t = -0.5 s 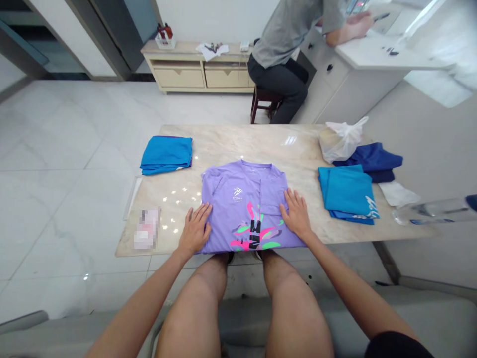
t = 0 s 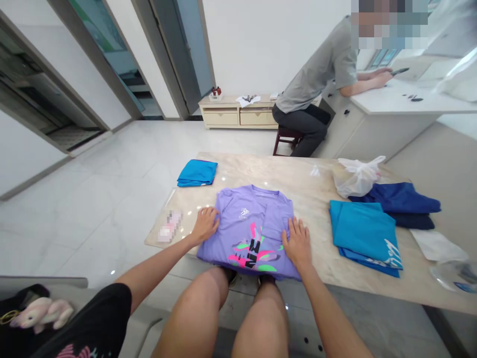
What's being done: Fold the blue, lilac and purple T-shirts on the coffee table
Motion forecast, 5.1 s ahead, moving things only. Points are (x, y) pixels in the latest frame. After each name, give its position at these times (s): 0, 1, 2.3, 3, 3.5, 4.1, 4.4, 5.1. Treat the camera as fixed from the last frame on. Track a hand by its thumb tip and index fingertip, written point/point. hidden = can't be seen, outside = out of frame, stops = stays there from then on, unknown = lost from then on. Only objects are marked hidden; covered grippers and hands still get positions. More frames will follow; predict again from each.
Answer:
lilac T-shirt: (252, 229) (256, 228) (254, 208) (249, 213) stops
left hand: (218, 219)/(220, 215) (239, 207)/(243, 202) (228, 154)/(224, 156) (187, 269)/(192, 268) (188, 330)/(201, 318) (175, 325)/(191, 311) (168, 340)/(185, 315) (195, 242)/(202, 237)
right hand: (285, 231)/(289, 219) (287, 232)/(289, 220) (296, 155)/(295, 161) (323, 340)/(322, 330) outside/(287, 330) outside/(279, 323) outside/(279, 333) (287, 283)/(284, 272)

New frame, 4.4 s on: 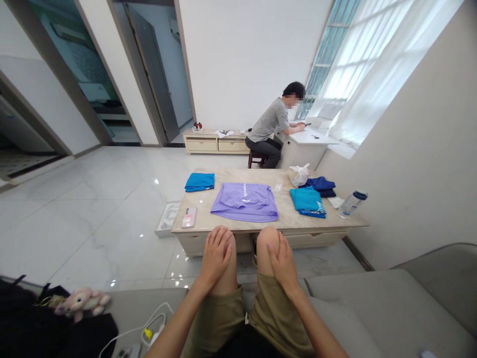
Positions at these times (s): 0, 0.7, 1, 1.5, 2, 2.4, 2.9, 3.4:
left hand: (227, 244)/(233, 233) (220, 214)/(222, 213) (233, 207)/(233, 203) (231, 203)/(232, 206) (232, 230)/(238, 227) (226, 231)/(229, 225) (251, 226)/(255, 222) (278, 220)/(273, 213)
right hand: (269, 245)/(277, 232) (277, 221)/(274, 223) (267, 206)/(264, 204) (264, 204)/(263, 208) (273, 239)/(274, 229) (283, 236)/(281, 228) (288, 241)/(288, 233) (295, 247)/(293, 238)

